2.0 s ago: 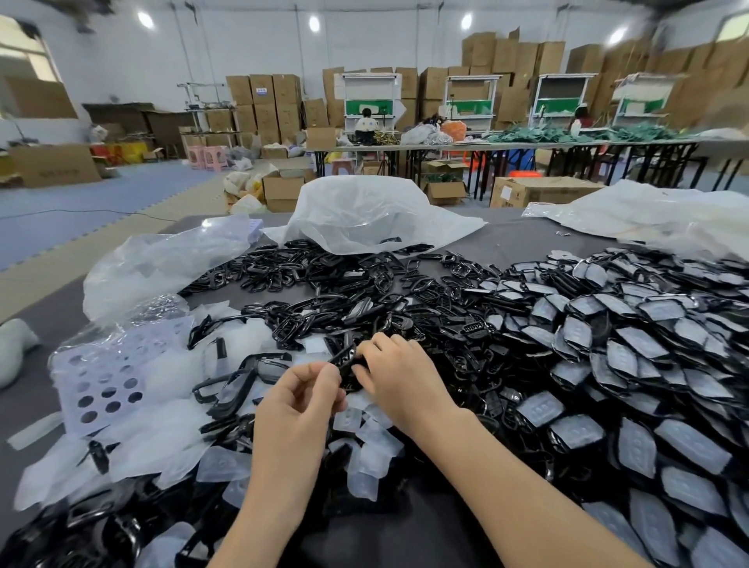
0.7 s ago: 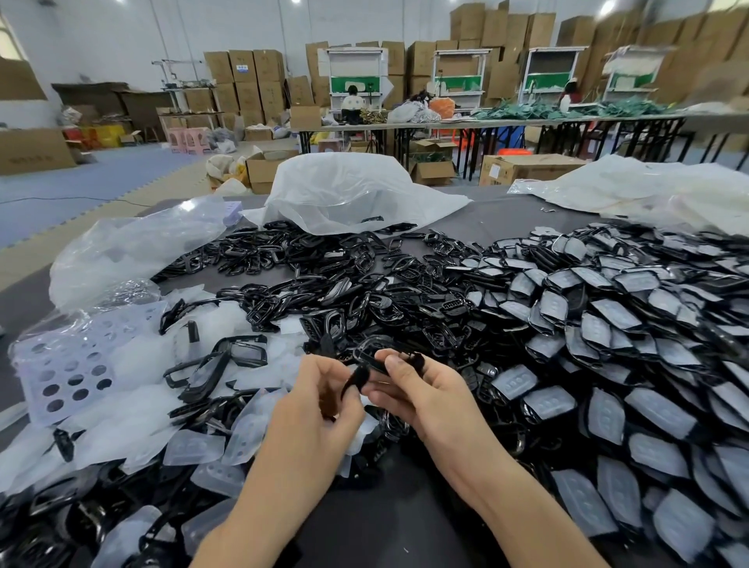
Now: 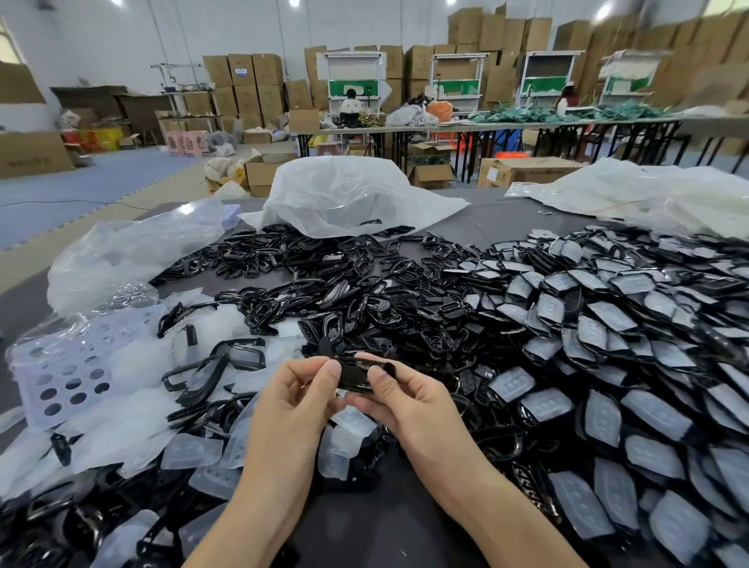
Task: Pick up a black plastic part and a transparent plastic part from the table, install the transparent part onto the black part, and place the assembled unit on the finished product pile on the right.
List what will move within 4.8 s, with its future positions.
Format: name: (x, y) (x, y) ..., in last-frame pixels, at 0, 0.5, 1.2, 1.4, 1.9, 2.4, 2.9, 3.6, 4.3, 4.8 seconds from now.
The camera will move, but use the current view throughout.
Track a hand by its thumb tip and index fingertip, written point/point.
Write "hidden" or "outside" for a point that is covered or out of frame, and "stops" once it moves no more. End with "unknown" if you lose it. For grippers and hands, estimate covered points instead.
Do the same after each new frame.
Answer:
black plastic key shell: (363, 374) (365, 374) (411, 350) (410, 348) (383, 366) (373, 364) (366, 367) (364, 377) (373, 375) (384, 386)
transparent plastic cover: hidden hidden (357, 441) (356, 439) (351, 387) (353, 399) (363, 391) (361, 378) (369, 377) (379, 387)
left hand: (337, 367)/(338, 368) (341, 375)/(340, 352) (355, 405)/(351, 412) (357, 412)/(366, 392) (339, 380)/(360, 364) (362, 396)/(368, 399) (349, 379)/(358, 375) (349, 381)/(356, 363) (349, 379)/(360, 371) (358, 389)/(373, 376)
right hand: (371, 369)/(353, 358) (367, 376)/(357, 362) (416, 349)/(409, 340) (417, 349)/(411, 340) (387, 367)/(383, 355) (378, 365)/(374, 354) (371, 376)/(377, 371) (370, 377)/(369, 366) (378, 369)/(362, 363) (367, 378)/(363, 374)

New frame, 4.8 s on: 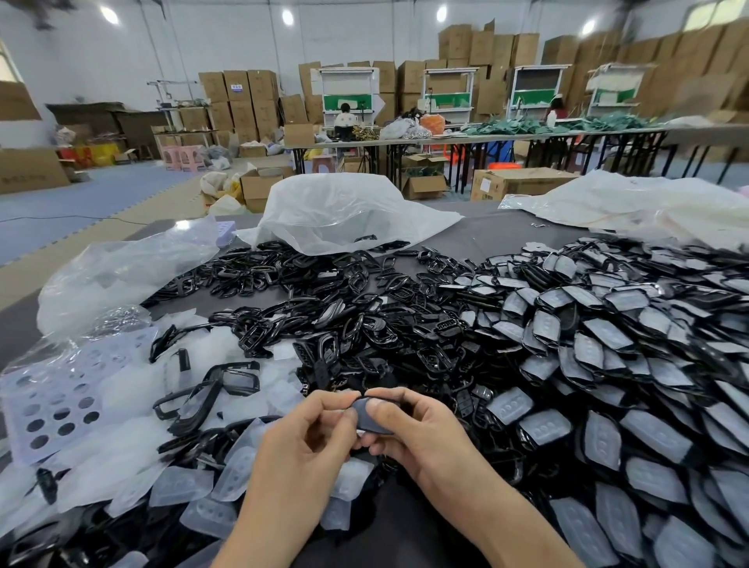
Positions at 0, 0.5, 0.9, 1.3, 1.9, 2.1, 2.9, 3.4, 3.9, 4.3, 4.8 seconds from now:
black plastic key shell: (379, 413) (397, 419) (400, 421) (373, 426) hidden hidden hidden hidden hidden hidden hidden
transparent plastic cover: (374, 415) (397, 420) (400, 421) (371, 426) hidden hidden hidden hidden hidden hidden hidden
black plastic key shell: hidden hidden hidden hidden hidden hidden hidden (398, 370) (375, 391) (365, 400) (355, 389)
left hand: (353, 416)/(368, 403) (381, 454)/(409, 437) (369, 438)/(393, 424) (344, 416)/(356, 414) (311, 389)/(320, 373) (294, 356)/(311, 316) (348, 388)/(347, 375) (313, 387)/(323, 360) (347, 402)/(356, 379) (347, 402)/(352, 393) (335, 397)/(349, 374)
right hand: (362, 404)/(358, 401) (383, 402)/(400, 410) (382, 398)/(401, 408) (370, 433)/(355, 413) (529, 329)/(553, 298) (438, 358)/(447, 320) (367, 384)/(370, 345) (401, 370)/(386, 362) (374, 381)/(362, 382) (364, 389)/(359, 376) (362, 401)/(356, 385)

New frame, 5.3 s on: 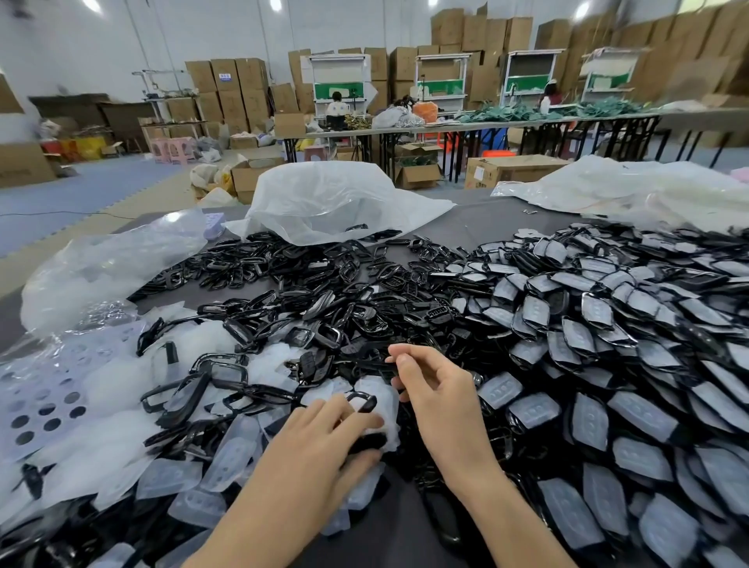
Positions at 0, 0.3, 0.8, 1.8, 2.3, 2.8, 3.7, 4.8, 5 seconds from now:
black plastic key shell: (377, 367) (375, 365) (342, 387) (389, 357) (352, 377) (363, 369) (357, 373) (358, 367) (344, 372)
transparent plastic cover: (364, 486) (364, 486) (364, 486) (365, 462) (326, 408) (323, 400) (337, 410) (359, 398) (345, 394)
left hand: (381, 469)/(381, 439) (348, 399)/(375, 382) (335, 389)/(335, 379) (369, 466)/(368, 456) (329, 397)/(333, 374) (328, 389)/(324, 391) (330, 393)/(330, 393) (340, 393)/(347, 382) (326, 383)/(326, 386)
right hand: (401, 356)/(384, 350) (398, 357)/(392, 336) (361, 377)/(349, 366) (391, 355)/(398, 349) (359, 380)/(361, 370) (369, 373)/(365, 364) (362, 374)/(364, 364) (359, 376)/(366, 371) (346, 383)/(358, 380)

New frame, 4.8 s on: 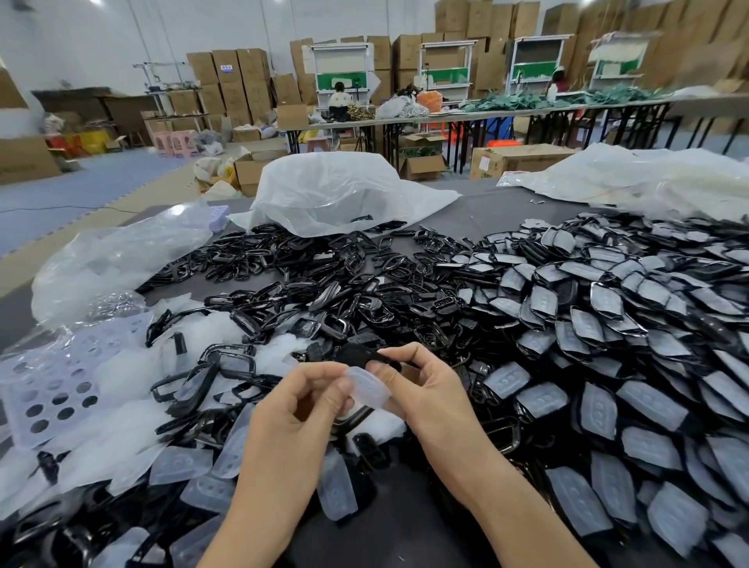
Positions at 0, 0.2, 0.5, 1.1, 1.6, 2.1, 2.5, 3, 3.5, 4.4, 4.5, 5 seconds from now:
black plastic key shell: (365, 357) (351, 362) (346, 369) (352, 374) (372, 385) (389, 382) (389, 384) (365, 397) (571, 296) hidden hidden hidden
transparent plastic cover: (366, 388) (352, 383) (333, 377) (349, 375) (369, 388) (387, 381) (388, 384) (363, 397) hidden hidden hidden hidden
small black button insert: hidden hidden hidden hidden hidden hidden hidden hidden hidden (337, 384) (337, 380) (257, 349)
clump of transparent plastic covers: (374, 424) (374, 424) (374, 424) (374, 424) (374, 424) (374, 424) (374, 424) (374, 424) (374, 424) (361, 379) (368, 380) (366, 374)
left hand: (348, 382)/(354, 371) (334, 372)/(333, 375) (319, 370)/(315, 370) (332, 378)/(342, 372) (351, 389)/(367, 383) (377, 423)/(407, 405) (332, 382)/(346, 363) (330, 380)/(346, 371) (404, 473)/(385, 402) (338, 386)/(344, 356) (347, 393)/(347, 355) (268, 352)/(269, 341)
right hand: (366, 366)/(373, 361) (354, 372)/(365, 370) (351, 374)/(349, 370) (363, 363)/(356, 362) (358, 379)/(356, 377) (378, 370)/(394, 379) (376, 365)/(401, 379) (360, 403)/(356, 382) (545, 302)/(577, 265) (341, 397)/(353, 355) (355, 379)/(357, 359) (371, 370)/(371, 347)

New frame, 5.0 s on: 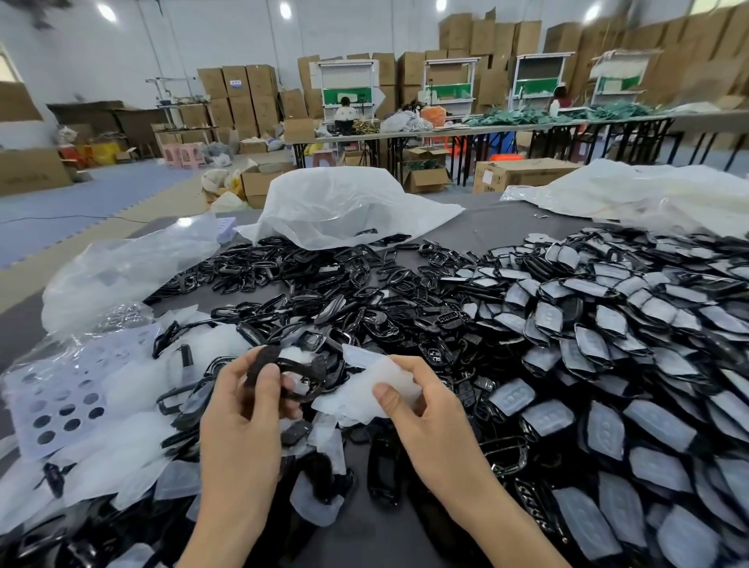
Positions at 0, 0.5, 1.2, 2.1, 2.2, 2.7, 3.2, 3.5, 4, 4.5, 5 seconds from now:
black plastic key shell: hidden (381, 362) (386, 406) (357, 397) (351, 396) (345, 399) (378, 390) (389, 378) (388, 379) (363, 387) (395, 360)
small black button insert: (263, 363) (288, 361) (347, 409) (347, 394) (351, 396) (351, 399) hidden hidden hidden hidden hidden
clump of transparent plastic covers: (372, 390) (379, 499) stops
left hand: (274, 366)/(276, 355) (288, 370)/(302, 356) (351, 414)/(366, 396) (334, 390)/(330, 386) (335, 391)/(328, 380) (332, 391)/(333, 374) (329, 407)/(330, 387) (331, 447)/(322, 427) (326, 410)/(332, 387) (352, 408)/(358, 371) (343, 405)/(356, 366)
right hand: (376, 386)/(377, 362) (380, 369)/(369, 367) (371, 393)/(343, 392) (369, 387)/(351, 388) (373, 392)/(352, 381) (371, 389)/(351, 380) (382, 386)/(383, 380) (391, 375)/(396, 370) (391, 375)/(395, 367) (371, 389)/(370, 382) (403, 367)/(399, 356)

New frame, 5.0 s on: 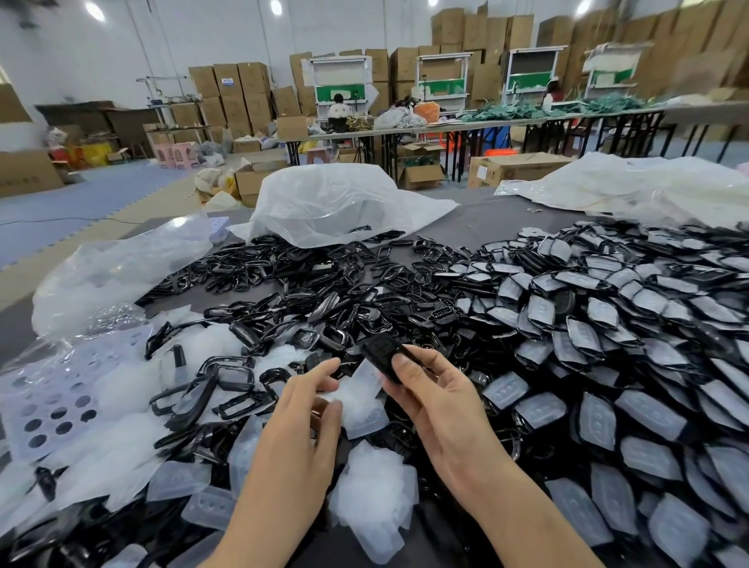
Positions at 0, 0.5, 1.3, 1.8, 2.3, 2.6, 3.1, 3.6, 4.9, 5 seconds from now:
black plastic key shell: (387, 356) (371, 367) (390, 359) (352, 384) (350, 389) (353, 394) (361, 395) (361, 392) (368, 412) (354, 405)
transparent plastic cover: hidden (339, 390) (357, 399) (343, 398) (347, 390) (351, 395) (358, 397) (359, 393) (367, 413) (352, 405)
left hand: (336, 402)/(348, 363) (336, 390)/(341, 393) (359, 412)/(381, 407) (332, 389)/(330, 388) (336, 399)/(335, 368) (333, 392)/(343, 381) (337, 395)/(353, 386) (338, 397)/(352, 393) (345, 396)/(360, 390) (330, 391)/(344, 393)
right hand: (395, 363)/(392, 352) (377, 372)/(370, 365) (397, 362)/(398, 355) (354, 391)/(355, 385) (358, 394)/(357, 378) (359, 395)/(357, 381) (355, 396)/(356, 384) (367, 382)/(354, 377) (352, 394)/(353, 398) (347, 399)/(338, 387)

